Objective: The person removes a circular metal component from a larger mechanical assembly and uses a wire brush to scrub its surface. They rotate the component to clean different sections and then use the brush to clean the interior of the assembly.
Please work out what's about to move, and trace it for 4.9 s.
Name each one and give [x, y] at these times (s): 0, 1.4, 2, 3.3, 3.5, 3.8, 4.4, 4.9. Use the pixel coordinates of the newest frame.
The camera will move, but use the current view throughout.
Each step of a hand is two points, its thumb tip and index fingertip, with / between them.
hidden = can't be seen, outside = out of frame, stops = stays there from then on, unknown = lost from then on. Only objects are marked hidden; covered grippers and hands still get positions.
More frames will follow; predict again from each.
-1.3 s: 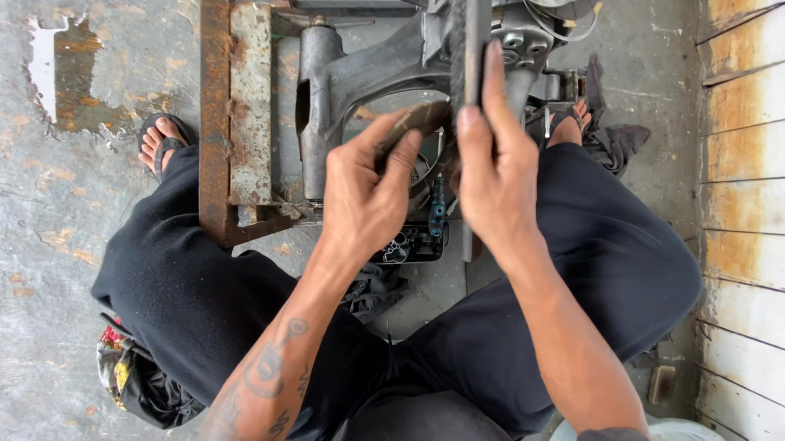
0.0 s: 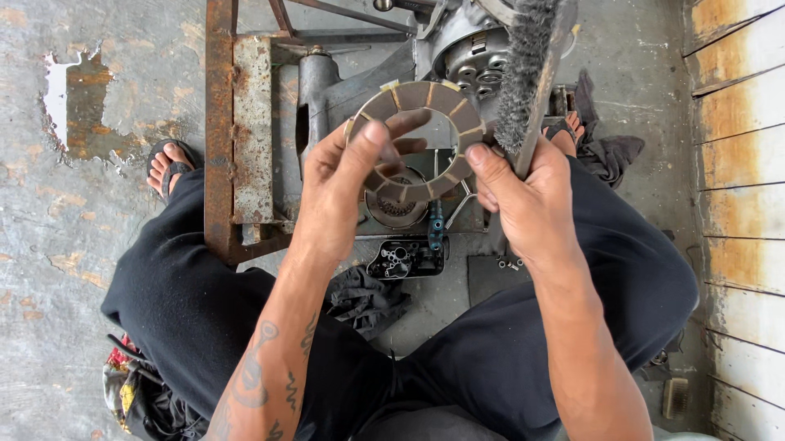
ring-shaped clutch friction plate: [415, 140] [406, 152] [403, 151] [387, 144] [409, 147] [416, 160] [392, 143] [401, 137]
wire brush: [527, 98] [448, 101] [496, 123] [500, 125] [507, 113] [513, 104] [441, 107] [455, 105]
left hand: [379, 133]/[391, 171] [409, 160]/[422, 142] [372, 133]/[398, 111] [350, 126]/[374, 102] [371, 123]/[399, 133] [412, 152]/[420, 148] [402, 145]/[416, 125] [406, 153]/[418, 127]
right hand: [472, 155]/[487, 178] [455, 149]/[459, 84] [452, 162]/[452, 148] [452, 158]/[457, 169] [453, 161]/[456, 172] [462, 160]/[470, 181] [452, 160]/[452, 103] [459, 157]/[474, 96]

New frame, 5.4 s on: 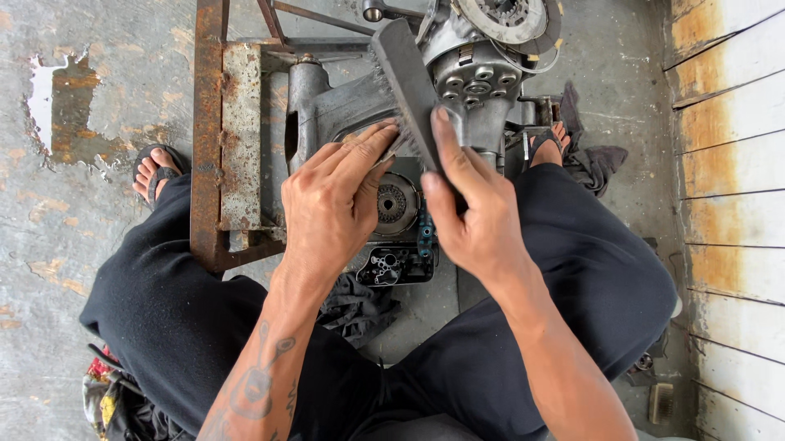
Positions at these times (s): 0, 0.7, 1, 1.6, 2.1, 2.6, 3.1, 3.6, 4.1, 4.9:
ring-shaped clutch friction plate: [390, 147] [402, 153] [408, 159] [380, 141] [380, 141] [373, 144] [404, 154] [377, 135] [377, 129] [371, 142]
wire brush: [423, 120] [507, 122] [511, 120] [436, 105] [441, 106] [435, 104] [522, 114] [419, 128] [492, 116] [418, 121]
left hand: [384, 159]/[395, 133] [392, 169]/[409, 141] [406, 177]/[411, 160] [382, 153]/[393, 129] [380, 153]/[385, 136] [381, 154]/[381, 136] [395, 170]/[403, 143] [379, 143]/[395, 121] [371, 148]/[387, 127] [377, 149]/[386, 130]
right hand: [429, 181]/[442, 122] [444, 163]/[445, 136] [446, 166]/[451, 157] [444, 173]/[452, 117] [432, 177]/[430, 124] [439, 159]/[456, 103] [452, 155]/[455, 153] [439, 176]/[440, 122] [456, 162]/[459, 136] [426, 182]/[440, 121]

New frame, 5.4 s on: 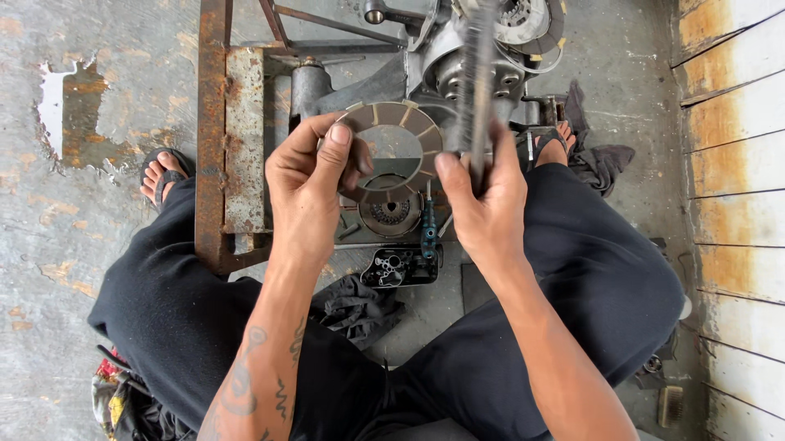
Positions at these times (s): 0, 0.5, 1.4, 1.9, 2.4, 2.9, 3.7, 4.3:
ring-shaped clutch friction plate: [386, 152] [406, 149] [410, 144] [382, 139] [384, 142] [377, 131] [379, 128] [414, 150]
wire brush: [478, 110] [493, 109] [508, 112] [457, 122] [464, 110] [453, 115] [484, 97] [521, 119]
left hand: [343, 134]/[365, 128] [394, 156]/[407, 143] [401, 160]/[412, 146] [384, 150]/[400, 129] [361, 142]/[382, 130] [384, 149]/[389, 132] [372, 141]/[383, 123] [400, 179]/[427, 168]
right hand: [445, 165]/[475, 120] [441, 160]/[448, 160] [444, 160]/[447, 163] [459, 178]/[483, 109] [460, 147]/[495, 90] [457, 173]/[493, 97] [462, 142]/[507, 87] [463, 151]/[464, 133]

